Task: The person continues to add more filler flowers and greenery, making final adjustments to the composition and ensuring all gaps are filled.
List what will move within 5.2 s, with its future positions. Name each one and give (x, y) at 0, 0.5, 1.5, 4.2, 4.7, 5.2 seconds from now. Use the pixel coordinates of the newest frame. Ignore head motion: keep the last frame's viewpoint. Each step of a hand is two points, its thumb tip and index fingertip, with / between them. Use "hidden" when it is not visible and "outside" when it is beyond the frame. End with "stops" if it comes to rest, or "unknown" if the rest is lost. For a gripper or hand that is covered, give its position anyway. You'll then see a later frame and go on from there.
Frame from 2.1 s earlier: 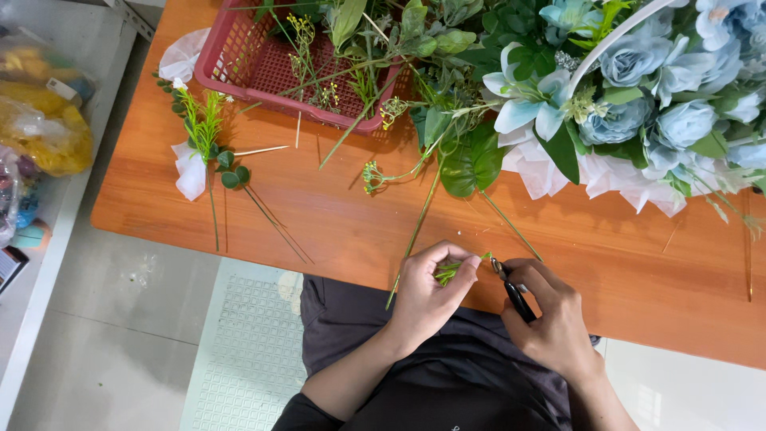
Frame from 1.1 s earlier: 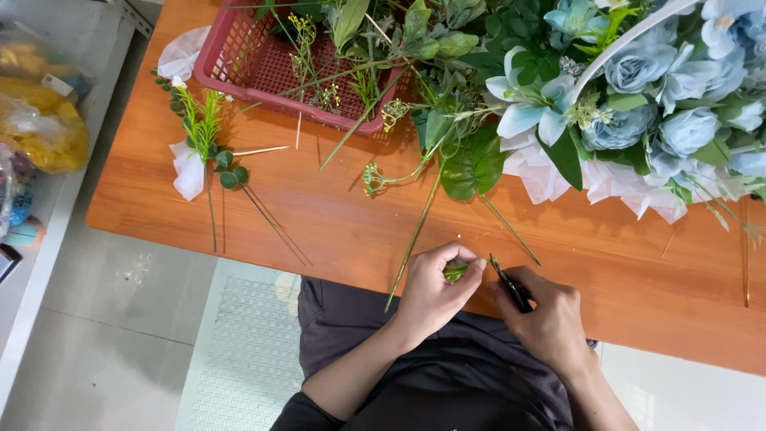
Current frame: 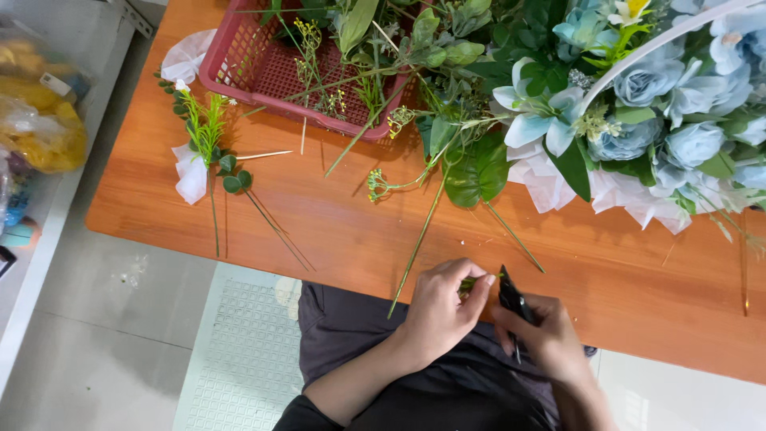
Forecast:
black wire cutters: (512, 300) (582, 259) (585, 248) stops
green sprig with white flower: (469, 285) (434, 264) (386, 236) hidden hidden (417, 202)
left hand: (489, 277)/(481, 285) (455, 252)/(453, 260) (388, 195)/(390, 203) unknown
right hand: (491, 308)/(509, 346) (576, 277)/(584, 245) outside outside outside outside

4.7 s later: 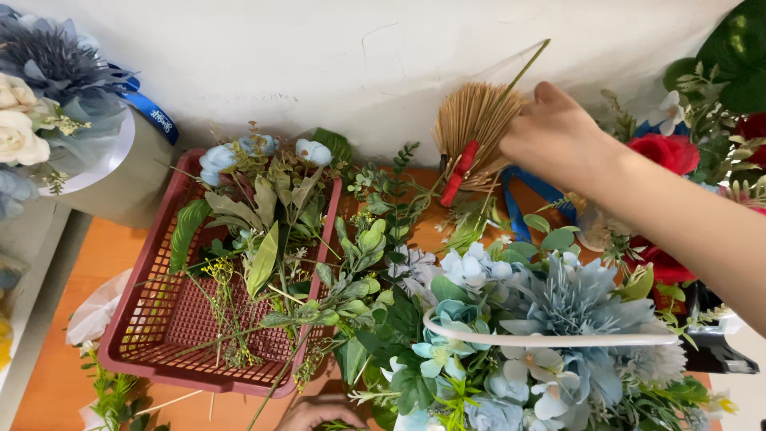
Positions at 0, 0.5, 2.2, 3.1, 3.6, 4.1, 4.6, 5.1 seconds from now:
green sprig with white flower: hidden (339, 426) hidden (273, 423) stops
right hand: (541, 142)/(548, 164) (560, 154)/(527, 119) unknown

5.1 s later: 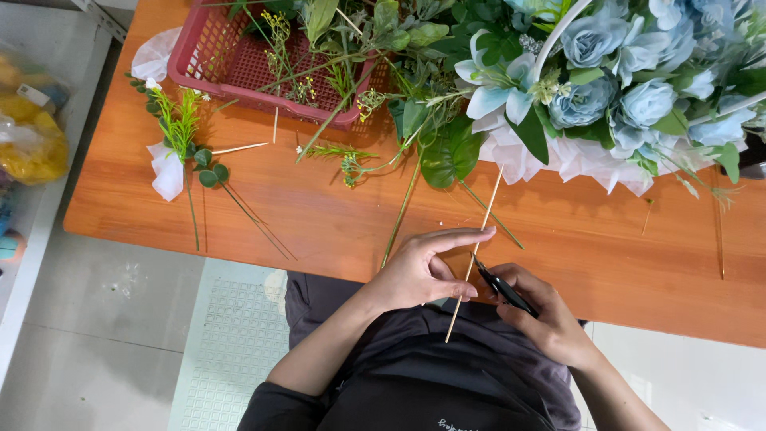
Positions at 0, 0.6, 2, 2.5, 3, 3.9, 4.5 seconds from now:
black wire cutters: (503, 289) (498, 287) (504, 293) (503, 291) (500, 291) (498, 289) (578, 217)
wooden skewer: (475, 254) (473, 253) (485, 254) (483, 254) (484, 258) (461, 303) (335, 241)
short wooden skewer piece: hidden hidden hidden hidden hidden (489, 210) (359, 185)
left hand: (475, 297)/(490, 231) (474, 295)/(489, 224) (484, 298)/(503, 226) (482, 298)/(502, 226) (486, 300)/(504, 227) (481, 295)/(498, 221) (348, 227)/(360, 173)
right hand: (501, 306)/(492, 302) (491, 303)/(490, 281) (487, 307)/(493, 305) (485, 304)/(493, 303) (484, 298)/(489, 307) (485, 300)/(492, 305) (564, 223)/(595, 215)

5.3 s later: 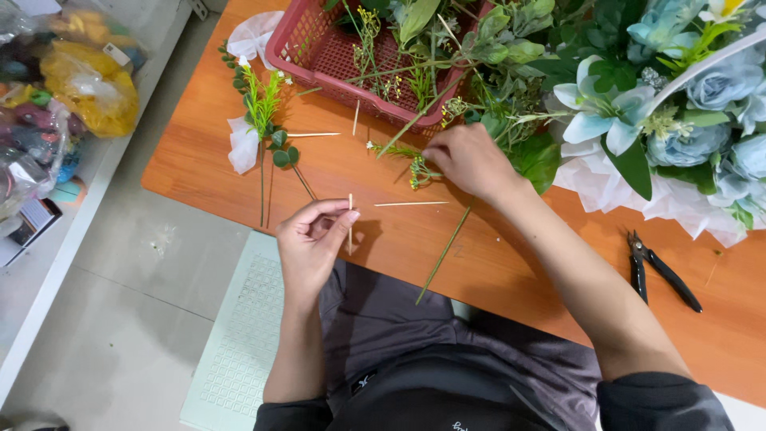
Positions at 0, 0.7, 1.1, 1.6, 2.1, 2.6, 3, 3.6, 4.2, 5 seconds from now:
green sprig with white flower: (401, 151) (558, 192) (689, 293) (706, 293) (659, 282) (656, 274) (650, 263) (653, 262) (670, 277) (664, 267)
wooden skewer: (351, 223) (460, 258) (571, 262) (588, 297) (569, 316) (565, 304) (575, 299) (578, 295) (559, 313) (587, 303)
left hand: (361, 214)/(354, 205) (472, 240)/(467, 224) (548, 269)/(554, 262) (557, 314)/(557, 308) (591, 314)/(591, 291) (581, 303)/(581, 294) (584, 301)/(592, 292) (581, 298)/(584, 289) (594, 296)/(594, 293) (602, 301)/(604, 287)
right hand: (430, 154)/(428, 154) (547, 222)/(544, 214) (609, 294)/(610, 287) (624, 289)/(628, 290) (591, 291)/(603, 294) (600, 298)/(631, 253) (604, 290)/(631, 258) (599, 292)/(639, 254) (596, 297)/(653, 251) (605, 297)/(656, 256)

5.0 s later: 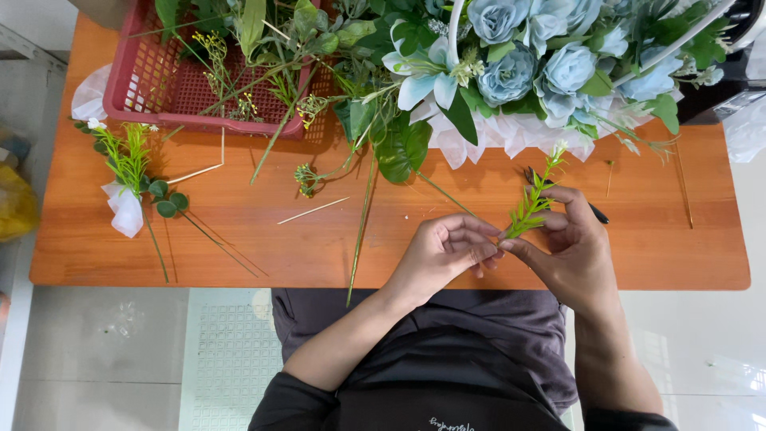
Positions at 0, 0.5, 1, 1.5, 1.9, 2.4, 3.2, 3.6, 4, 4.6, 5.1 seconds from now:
green sprig with white flower: (533, 201) (544, 195) (557, 213) (550, 204) (549, 204) (557, 217) (568, 225) (566, 223) (560, 215) (542, 199) (494, 188)
wooden skewer: (486, 256) (493, 248) (494, 248) (490, 246) (488, 242) hidden hidden hidden hidden (473, 263) (467, 251)
left hand: (497, 250)/(498, 235) (496, 238)/(500, 235) (495, 255)/(499, 246) (492, 246)/(495, 238) (493, 244)/(493, 235) (495, 239)/(496, 230) (498, 249)/(501, 237) (502, 250)/(507, 245) (500, 249)/(507, 237) (498, 242)/(500, 238) (475, 228)/(473, 233)
right hand: (499, 245)/(528, 192) (501, 236)/(546, 195) (501, 246)/(505, 231) (500, 241)/(504, 243) (489, 239)/(501, 228) (489, 235)/(498, 226) (501, 244)/(506, 240) (502, 245)/(504, 243) (500, 246)/(502, 243) (495, 248)/(495, 226) outside

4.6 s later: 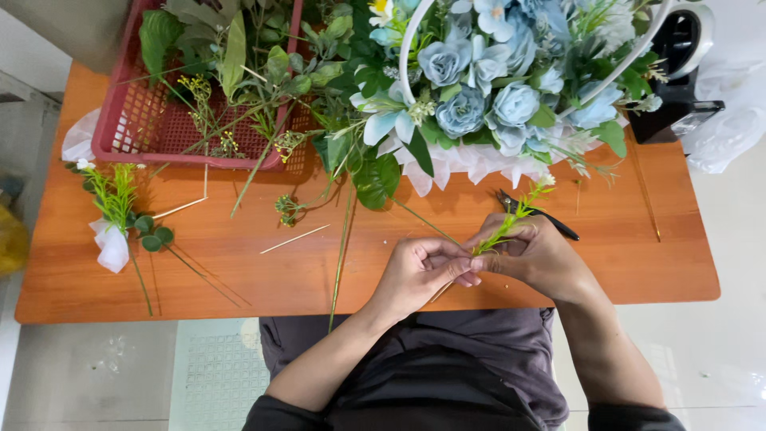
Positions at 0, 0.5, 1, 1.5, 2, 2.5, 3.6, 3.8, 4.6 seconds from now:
green sprig with white flower: (509, 221) (463, 213) (450, 212) (435, 214) (440, 216) (433, 216) (534, 223) (515, 214) (469, 217)
wooden skewer: (448, 285) (440, 274) (437, 272) (425, 276) (430, 278) hidden hidden hidden hidden
left hand: (471, 264)/(473, 260) (446, 252)/(445, 257) (440, 251)/(439, 259) (428, 256)/(426, 260) (431, 259)/(428, 265) (424, 255)/(423, 260) (471, 259)/(475, 252) (467, 267)/(471, 262) (426, 258)/(431, 260)
right hand: (467, 270)/(465, 249) (731, 135)/(723, 136) (701, 82)/(707, 103) (714, 109)/(722, 115) (708, 113)/(703, 135) (696, 162)/(702, 190) (477, 257)/(494, 262) (476, 258)/(488, 268) (525, 266)/(508, 218)

